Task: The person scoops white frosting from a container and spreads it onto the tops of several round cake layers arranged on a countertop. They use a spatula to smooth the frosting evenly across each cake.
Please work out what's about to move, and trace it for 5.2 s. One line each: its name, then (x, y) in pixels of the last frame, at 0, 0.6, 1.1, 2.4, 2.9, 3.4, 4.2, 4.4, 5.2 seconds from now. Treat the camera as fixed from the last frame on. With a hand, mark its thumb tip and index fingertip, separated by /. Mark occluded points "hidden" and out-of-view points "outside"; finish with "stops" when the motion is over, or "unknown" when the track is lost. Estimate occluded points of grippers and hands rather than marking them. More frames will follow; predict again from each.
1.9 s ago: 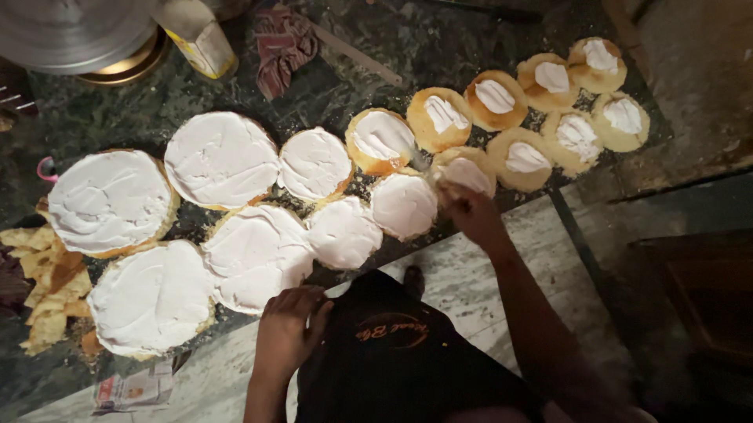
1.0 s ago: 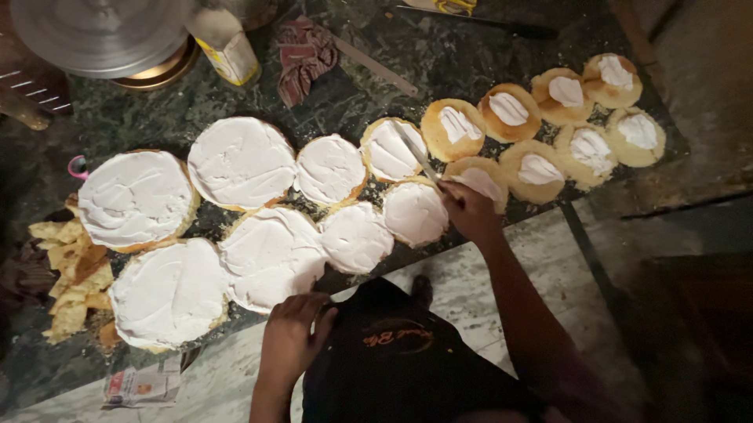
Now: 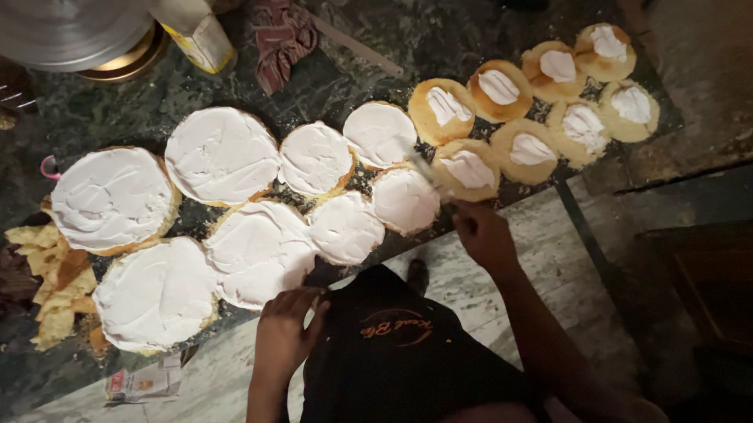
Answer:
long metal icing spatula with dark handle: (447, 197) (401, 222) (412, 257) (449, 184) (477, 203) (465, 159) (461, 164) (476, 167) (454, 162)
left hand: (323, 303)/(316, 291) (297, 257)/(312, 231) (180, 211)/(259, 148) (223, 213)/(285, 151) (207, 282)/(273, 228) (252, 272)/(310, 235) (250, 281)/(301, 245) (243, 276)/(295, 240) (247, 295)/(294, 256)
right hand: (452, 221)/(452, 204) (419, 252)/(410, 223) (457, 289)/(430, 260) (453, 200)/(455, 200) (484, 220)/(489, 209) (474, 185)/(467, 165) (476, 192)/(468, 174) (485, 193)/(477, 175) (465, 185)/(457, 168)

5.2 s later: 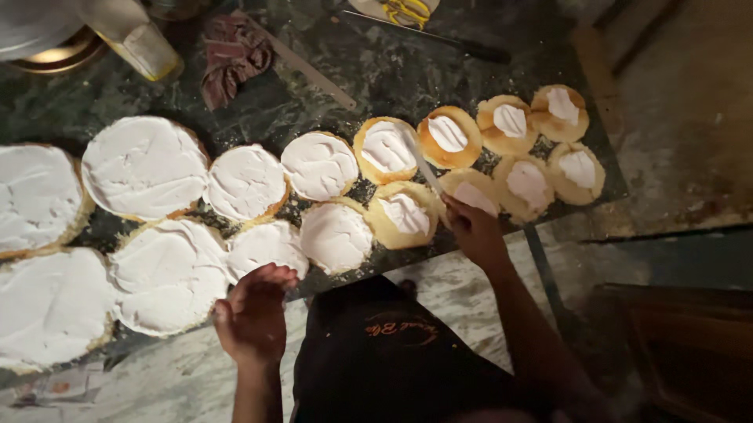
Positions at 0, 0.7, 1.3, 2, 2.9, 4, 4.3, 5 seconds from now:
long metal icing spatula with dark handle: (439, 192) (427, 184) (459, 197) (461, 210) (448, 253) (453, 242) (438, 248) (455, 266)
left hand: (213, 303)/(268, 267) (212, 314)/(263, 277) (217, 300)/(269, 266) (228, 297)/(279, 265) (265, 278)/(312, 253) (266, 281)/(312, 255) (270, 281)/(316, 254) (263, 283)/(310, 257)
right hand: (447, 215)/(440, 197) (429, 205)/(424, 184) (461, 220)/(455, 204) (464, 232)/(460, 216) (463, 273)/(456, 257) (467, 264)/(462, 251) (457, 270)/(451, 253) (476, 286)/(469, 270)

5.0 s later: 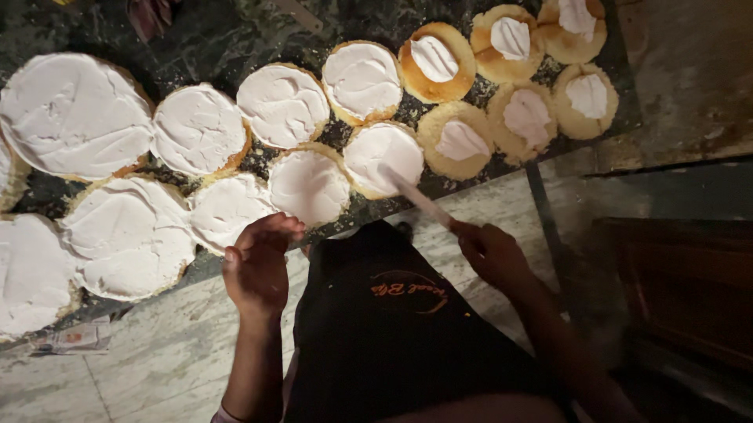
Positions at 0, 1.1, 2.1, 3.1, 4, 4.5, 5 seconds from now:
long metal icing spatula with dark handle: (446, 220) (456, 208) (436, 225) (385, 225) (438, 187) (456, 163) (481, 158)
left hand: (226, 252)/(281, 219) (236, 244)/(288, 214) (239, 214)/(304, 192) (265, 178)/(371, 148) (180, 185)/(267, 105) (138, 226)/(218, 166) (180, 229)/(256, 180)
right hand: (468, 239)/(461, 223) (466, 232)/(460, 215) (450, 252)/(442, 227) (407, 235)/(415, 250) (454, 201)/(450, 217) (461, 193)/(456, 176) (485, 192)/(488, 168)

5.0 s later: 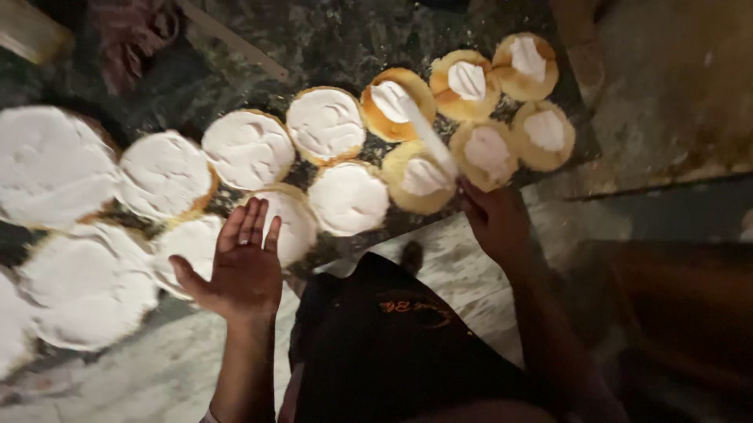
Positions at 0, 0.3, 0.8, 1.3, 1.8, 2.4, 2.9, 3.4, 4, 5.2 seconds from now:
long metal icing spatula with dark handle: (456, 175) (427, 159) (444, 171) (461, 161) (440, 174) (454, 175) (455, 156) (461, 169) (452, 166) (453, 161)
left hand: (169, 262)/(242, 211) (243, 279)/(311, 240) (208, 299)/(270, 254) (222, 272)/(284, 236) (222, 283)/(283, 244) (221, 293)/(280, 250) (236, 285)/(296, 247) (229, 292)/(287, 253) (243, 278)/(302, 243) (239, 284)/(295, 247)
right hand: (463, 208)/(464, 185) (434, 186)/(428, 167) (455, 190)/(447, 173) (465, 182)/(460, 166) (459, 197)/(456, 185) (462, 197)/(458, 182) (458, 177)/(453, 158) (474, 185)/(471, 167) (460, 186)/(458, 169) (458, 179)/(455, 160)

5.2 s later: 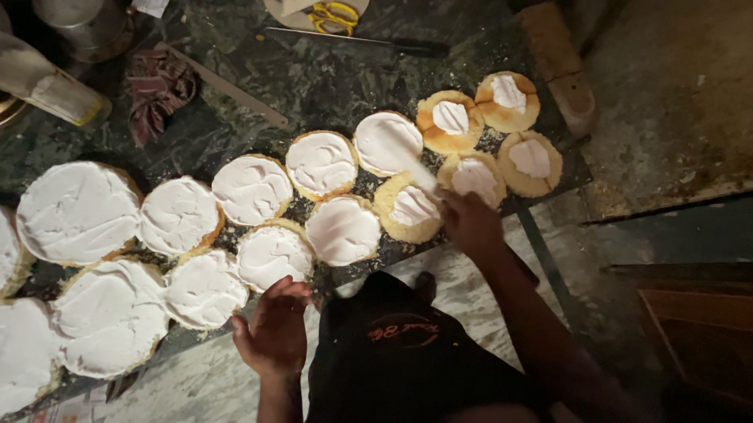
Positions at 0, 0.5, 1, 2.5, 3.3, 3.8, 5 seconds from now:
long metal icing spatula with dark handle: (435, 190) (443, 218) (454, 259) (448, 232) (458, 251) (453, 243) (504, 239)
left hand: (230, 316)/(285, 279) (225, 328)/(279, 287) (260, 293)/(315, 263) (268, 290)/(321, 262) (269, 286)/(323, 258) (285, 282)/(334, 255) (331, 290)/(355, 267)
right hand: (442, 208)/(437, 189) (460, 238)/(455, 221) (470, 275)/(465, 261) (461, 249)/(463, 247) (467, 270)/(462, 257) (463, 259)/(461, 250) (511, 254)/(508, 240)

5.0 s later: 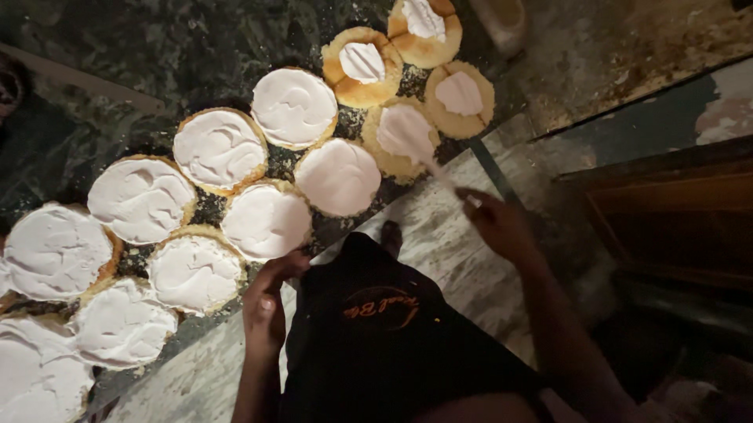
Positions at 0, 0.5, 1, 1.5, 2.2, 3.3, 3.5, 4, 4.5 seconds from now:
long metal icing spatula with dark handle: (454, 189) (470, 182) (445, 207) (443, 192) (460, 165) (446, 156) (436, 129) (428, 122) (394, 129)
left hand: (266, 302)/(296, 262) (272, 299)/(300, 263) (298, 302)/(309, 264) (312, 302)/(313, 265) (314, 299)/(315, 260) (389, 299)/(376, 269) (381, 313)/(364, 277) (318, 283)/(305, 244) (276, 260)/(277, 223)
right hand: (463, 204)/(459, 188) (476, 199)/(474, 183) (462, 219)/(458, 205) (458, 207)/(453, 195) (470, 186)/(463, 170) (470, 191)/(456, 157) (454, 163)/(442, 135) (442, 142)/(435, 126) (419, 152)/(411, 132)

